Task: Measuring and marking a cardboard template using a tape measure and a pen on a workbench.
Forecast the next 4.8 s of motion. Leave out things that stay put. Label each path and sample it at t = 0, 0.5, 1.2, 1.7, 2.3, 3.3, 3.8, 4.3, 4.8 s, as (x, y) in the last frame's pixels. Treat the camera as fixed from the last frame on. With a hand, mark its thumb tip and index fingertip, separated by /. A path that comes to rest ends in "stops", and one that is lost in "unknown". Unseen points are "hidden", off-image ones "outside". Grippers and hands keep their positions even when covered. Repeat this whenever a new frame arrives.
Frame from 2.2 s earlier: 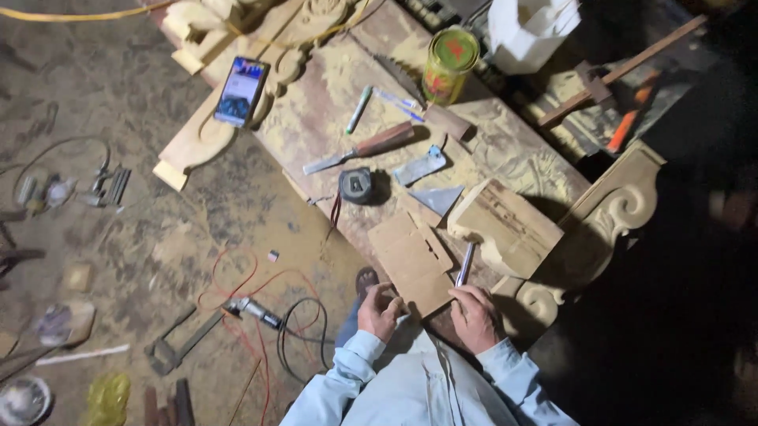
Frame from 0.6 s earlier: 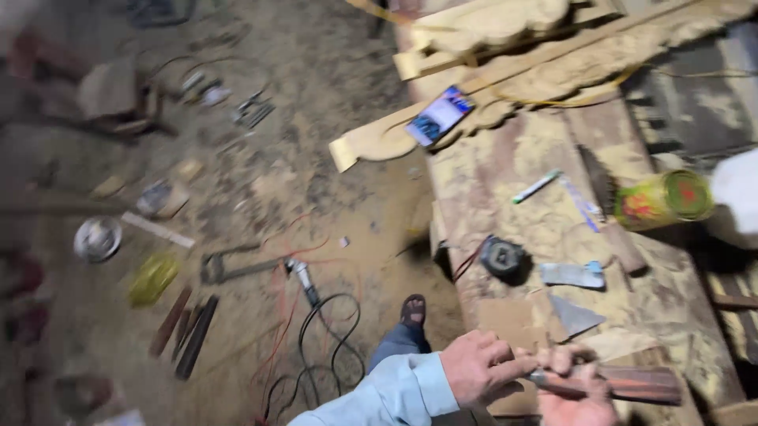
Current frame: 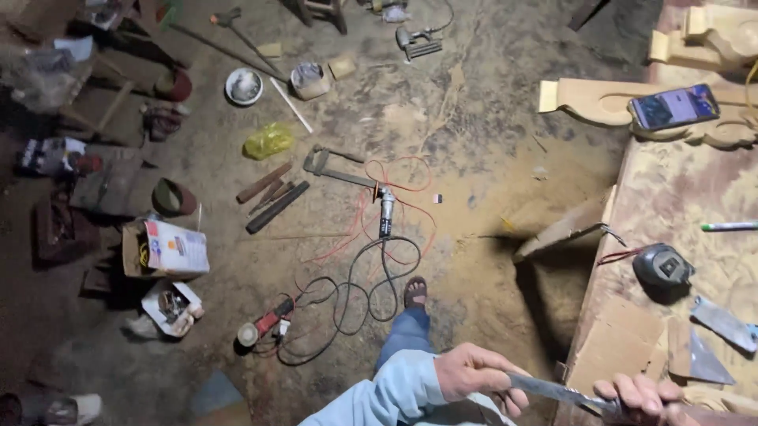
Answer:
wood-handled chisel: (622, 412) (584, 383) (570, 384) (569, 393) outside (478, 312) (485, 291) (500, 298) (490, 287)
left hand: (508, 384)/(527, 380) (474, 362)/(501, 352) (471, 346)/(472, 354) (470, 349)/(467, 359) (484, 387)/(483, 392) (425, 299)/(444, 271) (449, 289)/(466, 294) (458, 295)/(468, 306) (445, 288)/(456, 272)
right hand: (673, 408)/(671, 402) (624, 380)/(627, 389) (607, 386)/(609, 391) (602, 397)/(604, 403) outside (455, 322)/(454, 301) (454, 289)/(461, 302) (469, 290)/(475, 302) (480, 280)/(476, 290)

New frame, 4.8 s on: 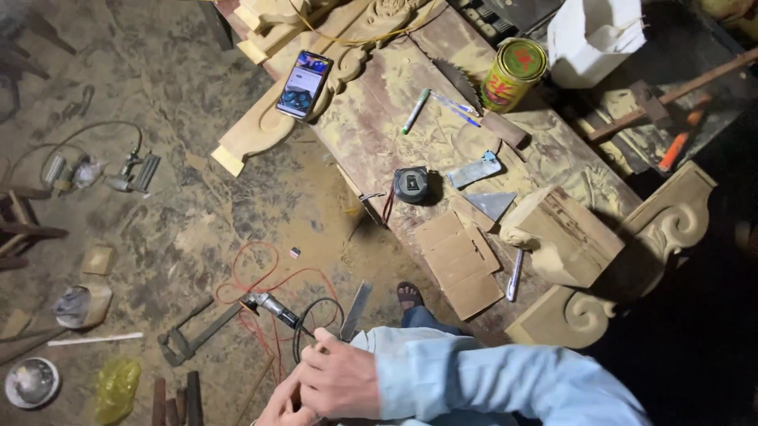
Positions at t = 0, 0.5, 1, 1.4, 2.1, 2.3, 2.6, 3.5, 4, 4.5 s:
wood-handled chisel: (328, 367) outside outside (317, 421) (330, 331) (318, 305) (306, 280) (349, 244) (371, 186) (346, 229)
folded blue-grey sandpaper: (474, 172) (474, 172) (474, 172) (474, 172) (474, 172) (474, 172) (474, 172) (475, 172) (419, 212) (410, 190)
left hand: (314, 393)/(316, 359) outside/(318, 399) outside/(316, 417) unknown
right hand: (303, 392)/(316, 393) (343, 354)/(346, 357) (333, 383)/(331, 383) (356, 359)/(352, 353) (412, 226)/(407, 249) (488, 154)/(498, 152) (515, 151)/(538, 142) (493, 167)/(502, 160) (435, 209)/(448, 196) (409, 203)/(418, 198)

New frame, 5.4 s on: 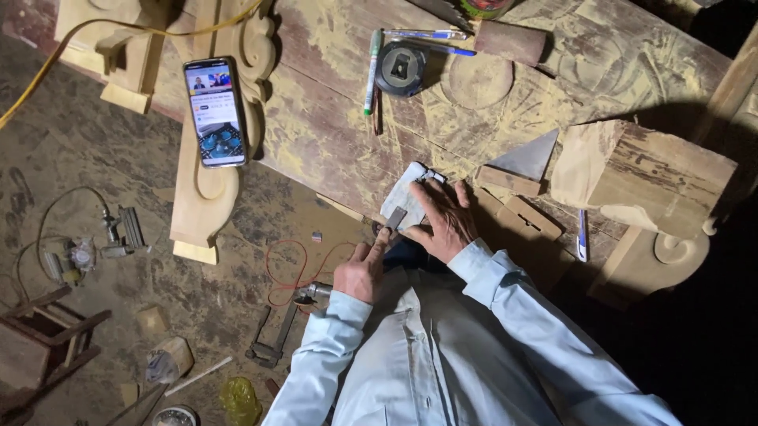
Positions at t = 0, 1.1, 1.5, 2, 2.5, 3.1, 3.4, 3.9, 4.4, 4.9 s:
wood-handled chisel: (366, 263) (378, 266) (385, 257) (385, 258) (371, 278) (342, 353) (339, 360) (324, 335) (371, 257) (389, 242)
folded blue-grey sandpaper: (409, 195) (409, 196) (411, 195) (411, 193) (411, 194) (401, 203) (401, 203) (403, 195) (416, 193) (414, 221)
left hand: (377, 253)/(391, 232) (390, 265)/(405, 237) (397, 257)/(411, 230) (395, 254)/(411, 232) (384, 269)/(399, 245) (347, 327)/(362, 299) (350, 329)/(369, 300) (323, 307)/(334, 279) (393, 237)/(380, 211) (412, 203)/(397, 200)
right hand: (406, 228)/(413, 181) (416, 230)/(413, 177) (433, 223)/(414, 177) (436, 220)/(414, 174) (438, 221)/(413, 176) (393, 264)/(379, 246) (372, 264)/(372, 277) (388, 231)/(400, 188) (424, 208)/(421, 196) (434, 226)/(440, 213)

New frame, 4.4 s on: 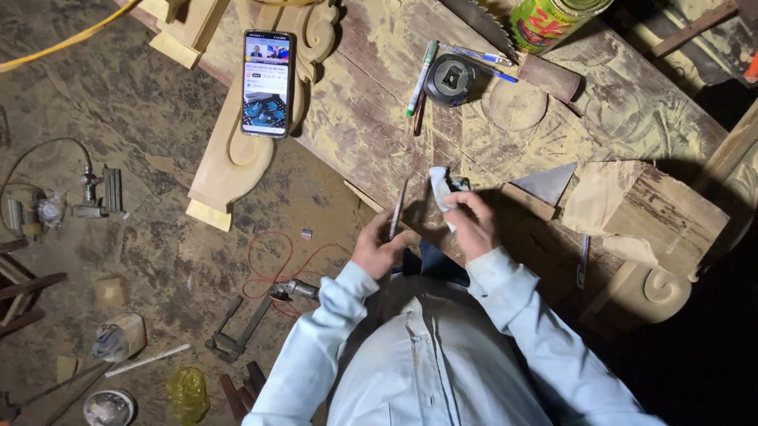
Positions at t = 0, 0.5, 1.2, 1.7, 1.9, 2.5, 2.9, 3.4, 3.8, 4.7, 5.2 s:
wood-handled chisel: (386, 251) (411, 237) (402, 235) (390, 237) (392, 235) (359, 250) (376, 253) (363, 262) (375, 245) (384, 230) (383, 232)
folded blue-grey sandpaper: (444, 195) (440, 220) (435, 212) (438, 230) (440, 226) (430, 208) (427, 203) (429, 201) stops
left hand: (411, 234)/(401, 209) (441, 204)/(424, 199) (434, 214)/(417, 189) (428, 218)/(415, 183) (429, 217)/(420, 203) (376, 216)/(377, 221) (394, 241)/(404, 217) (376, 253)/(392, 235) (387, 240)/(402, 222) (395, 229)/(411, 210) (398, 227)/(413, 215)
right hand: (446, 212)/(445, 200) (455, 229)/(460, 219) (437, 239)/(443, 203) (448, 225)/(445, 218) (448, 217)/(448, 212) (431, 213)/(433, 203) (428, 212)/(419, 202) (418, 224)/(427, 191) (421, 217)/(431, 202) (425, 218)/(427, 206) (422, 221)/(424, 212)

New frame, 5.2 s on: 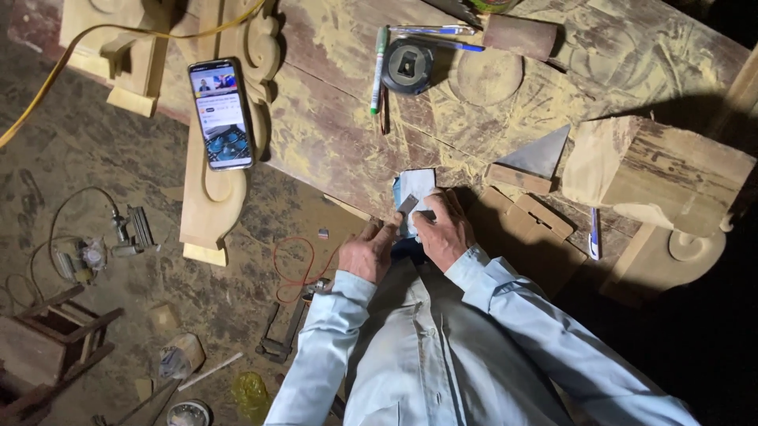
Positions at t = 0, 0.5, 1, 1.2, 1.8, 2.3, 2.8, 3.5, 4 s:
wood-handled chisel: (372, 243) (363, 241) (365, 262) (358, 251) (356, 251) (351, 240) (356, 258) (373, 314) (377, 329)
folded blue-grey sandpaper: (415, 199) (412, 205) (414, 210) (413, 211) (414, 211) (410, 211) (408, 209) (419, 209) (432, 195)
left hand: (387, 233)/(400, 218) (376, 235)/(387, 222) (382, 254)/(394, 235) (378, 247)/(393, 227) (378, 252)/(385, 239) (375, 234)/(387, 220) (372, 249)/(387, 233) (367, 280)/(386, 261) (377, 296)/(396, 281)
right hand: (411, 221)/(412, 211) (415, 228)/(422, 222) (422, 235)/(425, 225) (421, 236)/(424, 228) (420, 235)/(426, 226) (418, 231)/(423, 219) (412, 236)/(431, 235) (435, 229)/(432, 225) (407, 268)/(416, 256)

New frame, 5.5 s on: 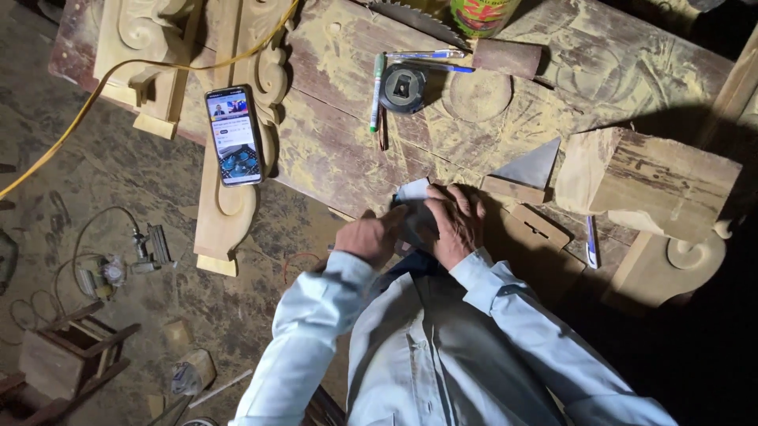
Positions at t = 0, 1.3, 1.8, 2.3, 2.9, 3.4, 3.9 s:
wood-handled chisel: (361, 243) (364, 231) (365, 229) (365, 234) (349, 282) (359, 386) outside
left hand: (380, 234)/(380, 239) (392, 219)/(398, 222) (389, 221)/(397, 228) (384, 225)/(390, 232) (378, 275)/(384, 266) (370, 352)/(395, 340) (382, 388)/(405, 389)
right hand: (418, 224)/(428, 203) (434, 220)/(425, 207) (429, 232)/(427, 211) (425, 245)/(429, 213) (425, 225)/(430, 214) (393, 353)/(381, 316) (396, 401)/(385, 379)

